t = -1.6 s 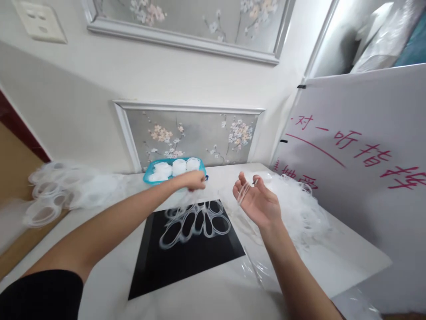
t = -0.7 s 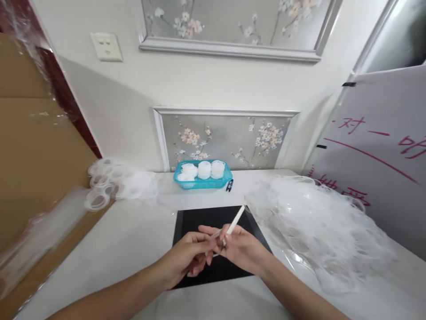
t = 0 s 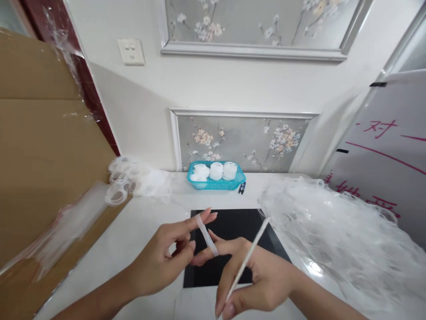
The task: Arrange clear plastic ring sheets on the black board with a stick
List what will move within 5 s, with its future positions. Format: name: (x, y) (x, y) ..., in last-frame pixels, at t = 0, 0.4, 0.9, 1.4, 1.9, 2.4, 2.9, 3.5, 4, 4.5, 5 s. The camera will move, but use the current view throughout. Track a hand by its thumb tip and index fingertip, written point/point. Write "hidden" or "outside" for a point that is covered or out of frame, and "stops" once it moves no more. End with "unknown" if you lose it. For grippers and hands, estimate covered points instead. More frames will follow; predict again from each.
white pointed stick: (246, 260) (271, 255) (268, 253) (257, 215) (248, 234) (245, 253) (266, 226) (263, 240) (302, 216) (272, 226) (264, 241)
bunch of clear plastic rings: (207, 235) (213, 242) (215, 233) (215, 226) (207, 223) (209, 224) (204, 168) hidden hidden hidden hidden
small clear plastic scrap: hidden hidden hidden hidden hidden hidden hidden (239, 189) (240, 203) hidden hidden
left hand: (193, 241)/(209, 209) (206, 275)/(207, 294) (193, 244)/(214, 222) (187, 267)/(219, 241) (196, 230)/(210, 203) (215, 210)/(218, 208) (207, 168)/(201, 171) (234, 196)/(233, 194) (240, 192)/(237, 198) (291, 180)/(298, 192) (159, 192)/(164, 180)
right hand: outside/(211, 318) (259, 308)/(247, 296) (255, 304)/(244, 306) (251, 238)/(245, 237) (240, 281)/(233, 278) (231, 296)/(220, 285) (246, 245)/(242, 243) (249, 268)/(242, 264) (274, 206)/(268, 204) (249, 221)/(244, 220) (241, 232)/(234, 234)

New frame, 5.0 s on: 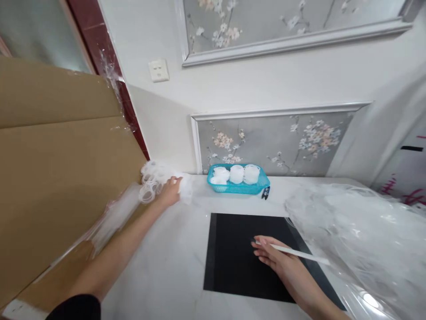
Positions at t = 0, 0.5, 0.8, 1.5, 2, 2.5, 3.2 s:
white pointed stick: (291, 252) (281, 247) (234, 220) (199, 199) (206, 200) (208, 202) (204, 205)
left hand: (182, 191)/(186, 180) (172, 173)/(169, 181) (167, 161)/(168, 170) (181, 194)/(184, 198) (122, 224)/(122, 223) (162, 206)/(161, 199) (193, 203)/(190, 200)
right hand: (263, 238)/(256, 239) (252, 235)/(246, 239) (211, 208)/(212, 220) (185, 193)/(187, 200) (193, 195)/(203, 200) (195, 195)/(204, 200) (190, 199)/(201, 199)

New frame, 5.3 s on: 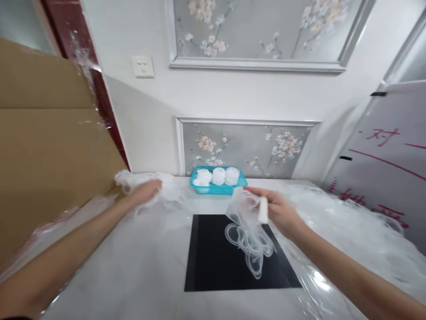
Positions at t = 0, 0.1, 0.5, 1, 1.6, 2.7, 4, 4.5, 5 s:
white pointed stick: (263, 208) (238, 232) (263, 208) (281, 201) (244, 210) (319, 232) (257, 205) (272, 194) (250, 204)
clear plastic ring sheet: (248, 229) (245, 242) (244, 232) (248, 230) (228, 215) (235, 236) (231, 243) (234, 239) (233, 240)
right hand: (247, 204)/(240, 192) (241, 229)/(230, 209) (268, 211)/(263, 200) (283, 196)/(286, 195) (238, 215)/(246, 205) (292, 234)/(305, 232) (254, 202)/(258, 198) (269, 197)/(273, 190) (251, 208)/(255, 201)

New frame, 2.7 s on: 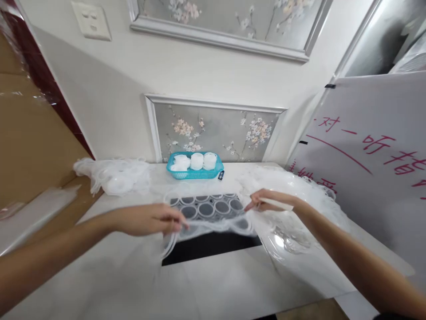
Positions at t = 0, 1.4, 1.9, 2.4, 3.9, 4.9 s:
white pointed stick: (274, 203) (230, 187) (242, 176) (225, 187) (197, 220) (227, 200)
left hand: (181, 230)/(186, 232) (173, 193)/(172, 189) unknown
right hand: (255, 207)/(265, 204) (227, 185)/(230, 181) (239, 179)/(243, 173) (225, 191)/(229, 185) (177, 235)/(178, 240) (202, 200)/(199, 200)

